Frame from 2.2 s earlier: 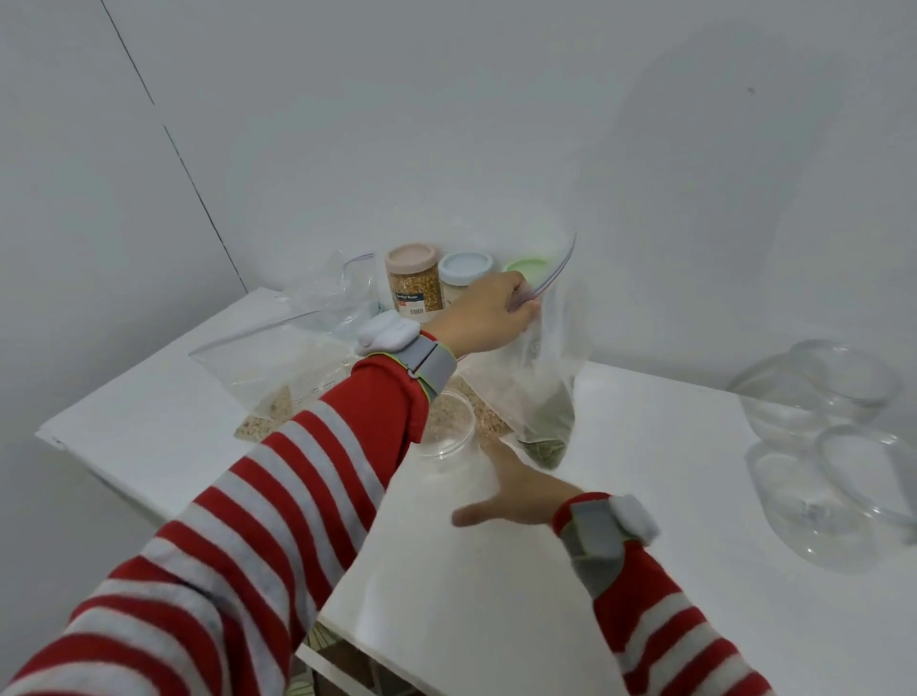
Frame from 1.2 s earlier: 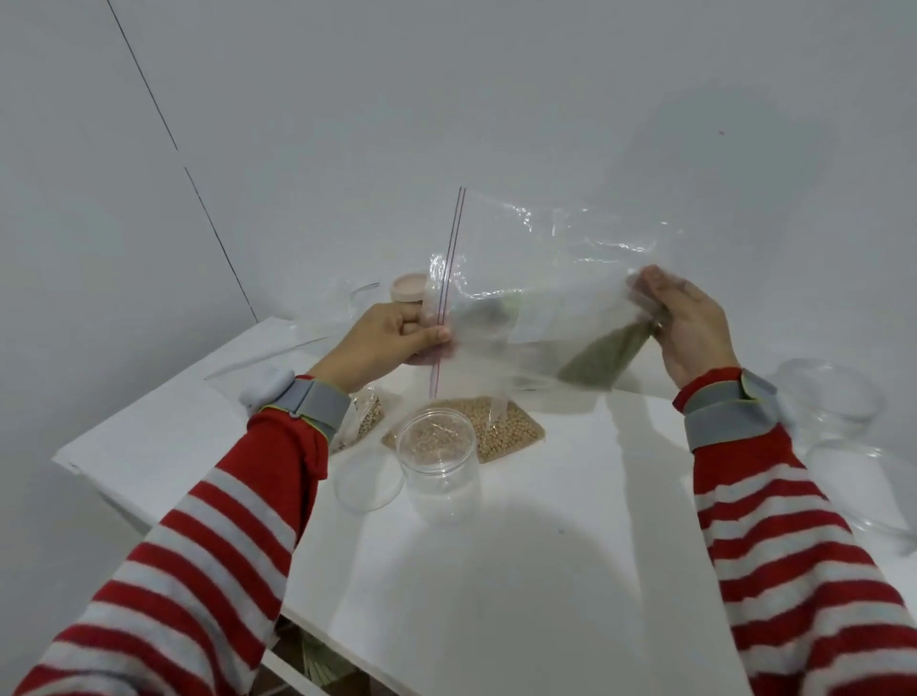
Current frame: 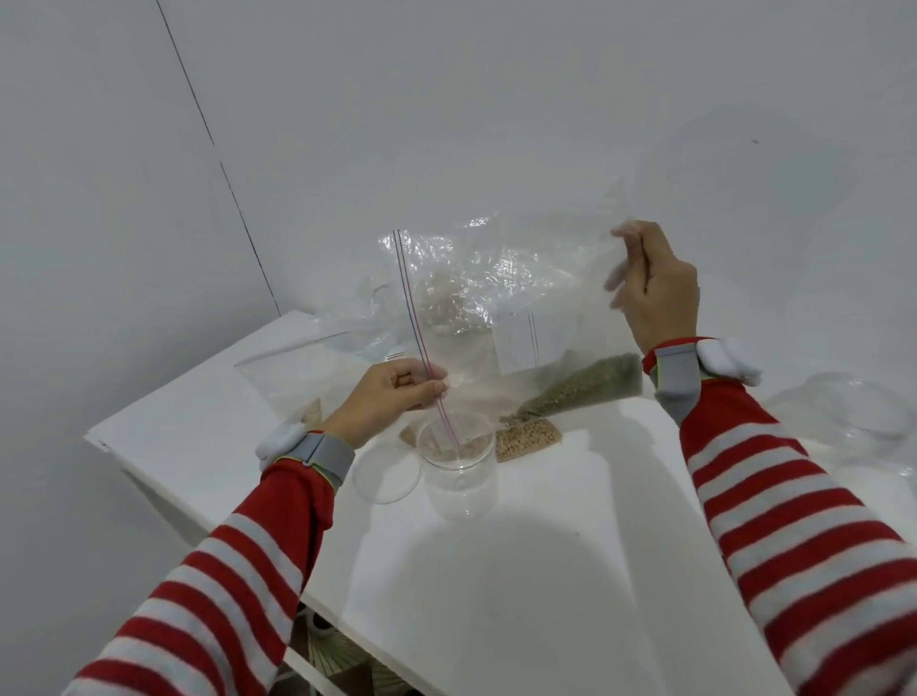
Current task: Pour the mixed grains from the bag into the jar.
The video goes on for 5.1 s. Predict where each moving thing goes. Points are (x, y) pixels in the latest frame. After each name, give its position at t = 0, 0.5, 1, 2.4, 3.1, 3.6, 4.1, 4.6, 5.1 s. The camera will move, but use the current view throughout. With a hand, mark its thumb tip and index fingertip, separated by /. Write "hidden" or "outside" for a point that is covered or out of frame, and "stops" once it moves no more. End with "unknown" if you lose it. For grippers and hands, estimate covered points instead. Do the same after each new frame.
zip bag of green mung beans: (519, 319) (499, 308) (485, 299) (469, 297) (471, 290) (470, 288) stops
left hand: (440, 388)/(443, 379) (444, 410)/(439, 411) (443, 417)/(437, 417) (447, 418)/(446, 413) (452, 415)/(449, 411) stops
right hand: (635, 233)/(616, 234) (615, 200)/(601, 208) (579, 183)/(574, 192) (532, 164)/(532, 170) (534, 149)/(534, 156) (526, 145)/(530, 153) (518, 144)/(523, 150) stops

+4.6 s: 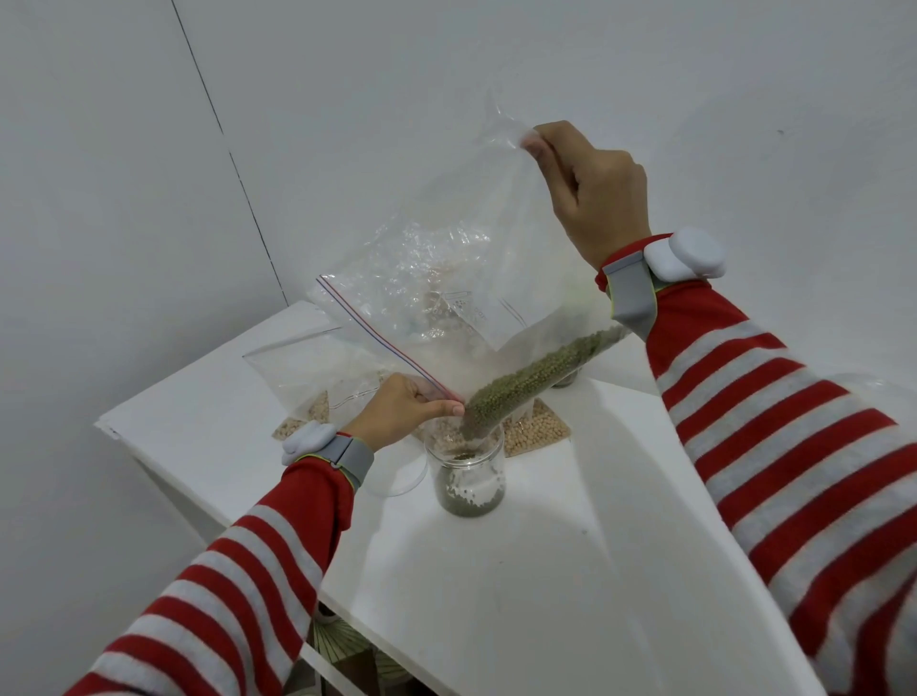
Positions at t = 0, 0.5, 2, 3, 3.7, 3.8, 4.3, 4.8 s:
zip bag of green mung beans: (477, 281) (476, 280) (469, 275) (460, 273) (463, 286) (464, 287) (467, 301) (448, 292)
right hand: (538, 132)/(540, 141) (536, 132)/(541, 140) (530, 118)/(533, 131) (513, 115)/(518, 122) (531, 139)/(528, 146) (530, 145)/(530, 150) (584, 303)/(590, 301) (571, 248)/(569, 269)

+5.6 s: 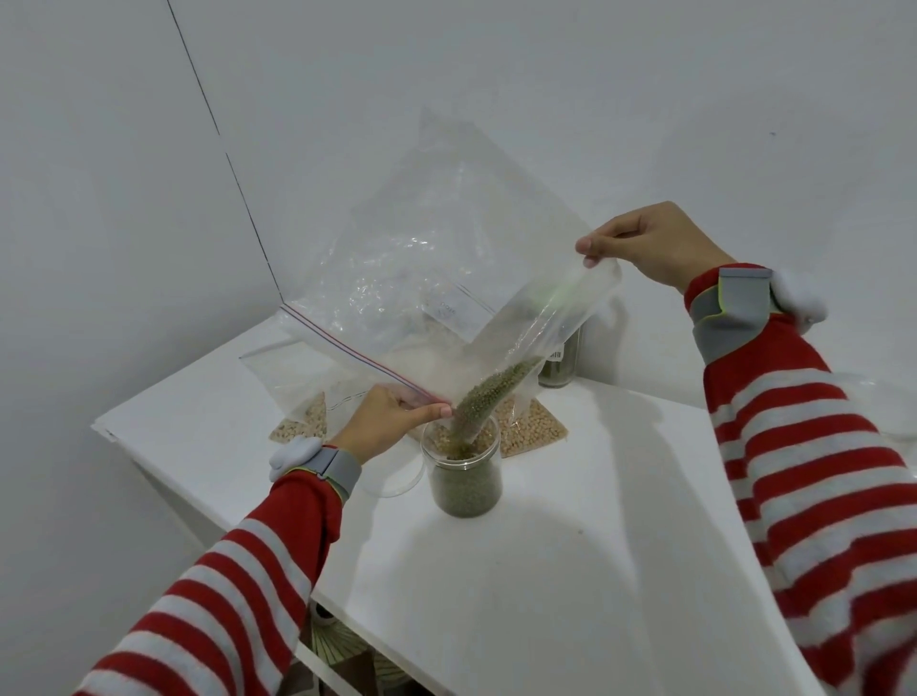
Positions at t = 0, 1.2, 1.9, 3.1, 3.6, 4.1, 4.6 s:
zip bag of green mung beans: (447, 280) (440, 273) (432, 271) (420, 290) (440, 322) (430, 304) (435, 310)
right hand: (580, 240)/(581, 252) (571, 225)/(575, 235) (565, 209)/(570, 233) (549, 218)/(551, 241) stops

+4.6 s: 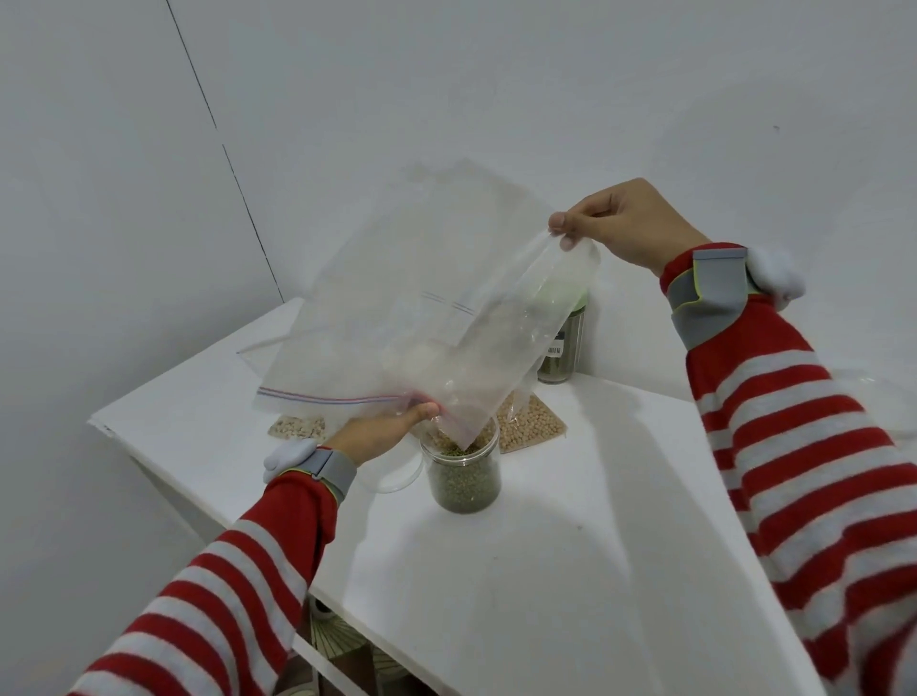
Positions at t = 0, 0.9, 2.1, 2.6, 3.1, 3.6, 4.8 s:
zip bag of green mung beans: (434, 306) (423, 309) (379, 293) (379, 305) (369, 297) stops
clear plastic jar: (463, 464) (463, 464) (419, 434) (411, 425) (412, 428) (413, 431) (413, 456)
clear round lid: (388, 468) (388, 468) (388, 468) (388, 468) (388, 468) (345, 385) (404, 429)
left hand: (441, 404)/(439, 417) (424, 302)/(445, 316) (359, 271)/(368, 262) (393, 304)/(378, 296) (343, 498)/(381, 441) (352, 409)/(382, 363) (396, 464)/(443, 427)
right hand: (552, 215)/(552, 232) (457, 337)/(505, 280) (418, 475)/(427, 402) (423, 462)/(417, 399) (410, 470)/(425, 406) (405, 471)/(428, 404) (394, 490)/(408, 431)

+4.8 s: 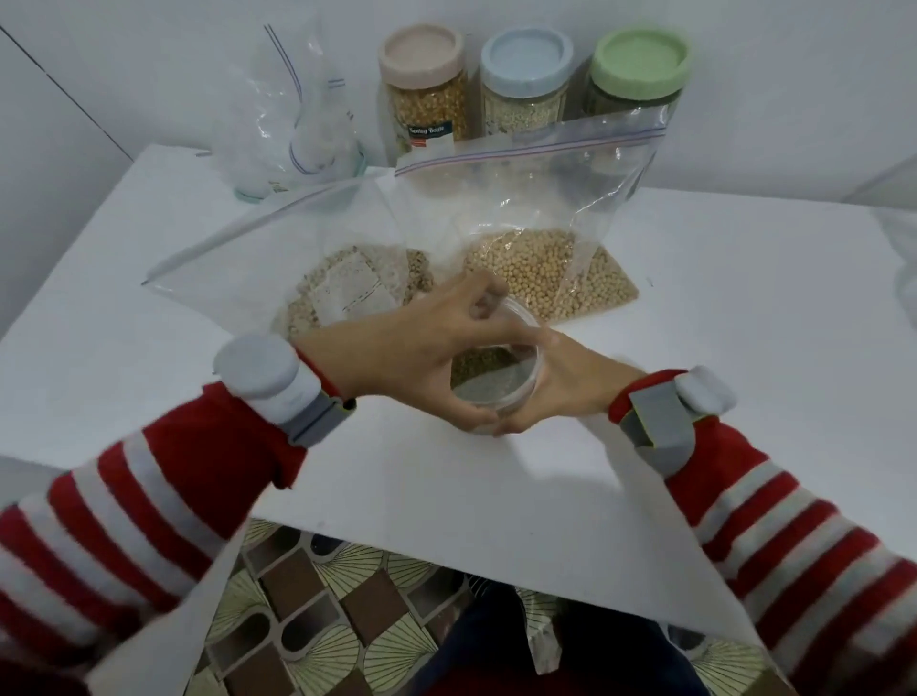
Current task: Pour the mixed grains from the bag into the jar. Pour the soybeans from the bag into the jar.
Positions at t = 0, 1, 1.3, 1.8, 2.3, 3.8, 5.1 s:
clear plastic jar: (491, 376) (760, 157) (772, 166) stops
clear round lid: (490, 354) (781, 117) (790, 119) stops
zip bag of soybeans: (527, 222) (521, 241) (518, 239) (561, 200) (619, 187) (645, 205) (645, 205)
clear plastic jar: outside outside outside outside outside (501, 305) (525, 353)
clear round lid: outside outside outside outside outside (491, 282) (503, 313)
clear plastic jar with lid: outside outside outside outside outside (311, 255) (325, 264)
left hand: (503, 411)/(546, 336) (504, 174)/(500, 158) (493, 165)/(491, 145) (573, 70)/(557, 107) outside (367, 282)/(252, 238) (532, 394)/(562, 287)
right hand: (491, 431)/(467, 341) (690, 184)/(794, 168) (583, 247)/(650, 203) (696, 121)/(707, 125) outside (473, 345)/(513, 244) (510, 403)/(505, 279)

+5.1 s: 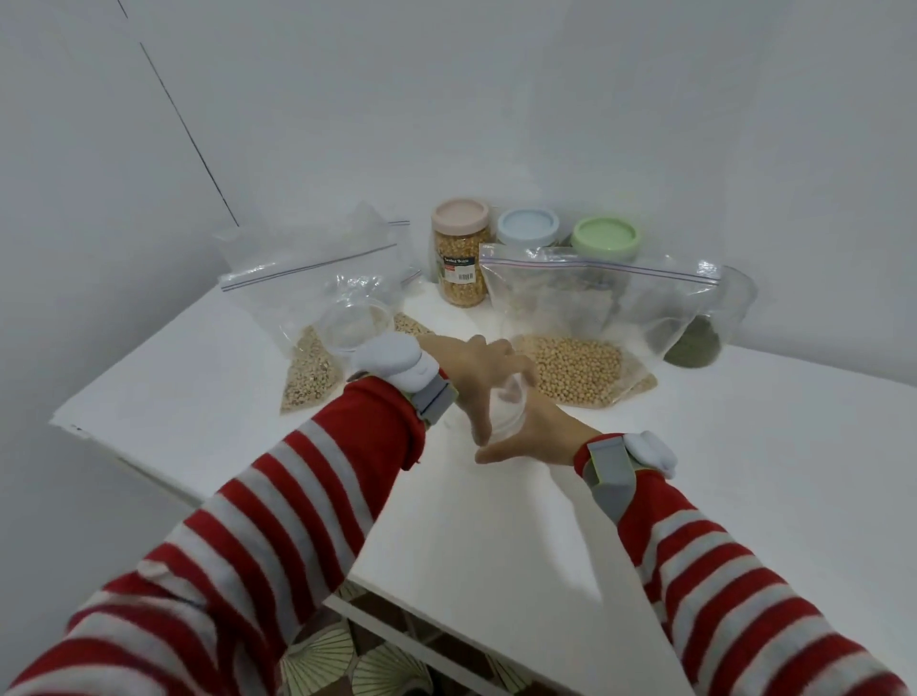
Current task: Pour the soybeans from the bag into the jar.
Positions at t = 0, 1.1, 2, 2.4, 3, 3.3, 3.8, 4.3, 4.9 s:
zip bag of soybeans: (590, 327) (571, 309) (567, 341) (573, 344) (575, 340) (574, 339) (567, 338) (563, 355) (595, 315)
clear plastic jar: (490, 416) (512, 425) stops
clear round lid: (490, 395) (451, 363) stops
left hand: (490, 448)/(530, 376) (490, 235)/(493, 229) (601, 345)/(612, 351) (615, 363)/(620, 368) (611, 363)/(624, 373) (616, 364)/(610, 368) (583, 374)/(577, 392) (577, 245)/(548, 295) (558, 212)/(559, 218)
right hand: (477, 459)/(491, 366) (630, 249)/(639, 261) (608, 325)/(610, 332) (615, 351)/(613, 351) (623, 356)/(619, 361) (620, 358)/(617, 359) (607, 359)/(612, 365) (591, 337)/(598, 351) (570, 506)/(558, 446)

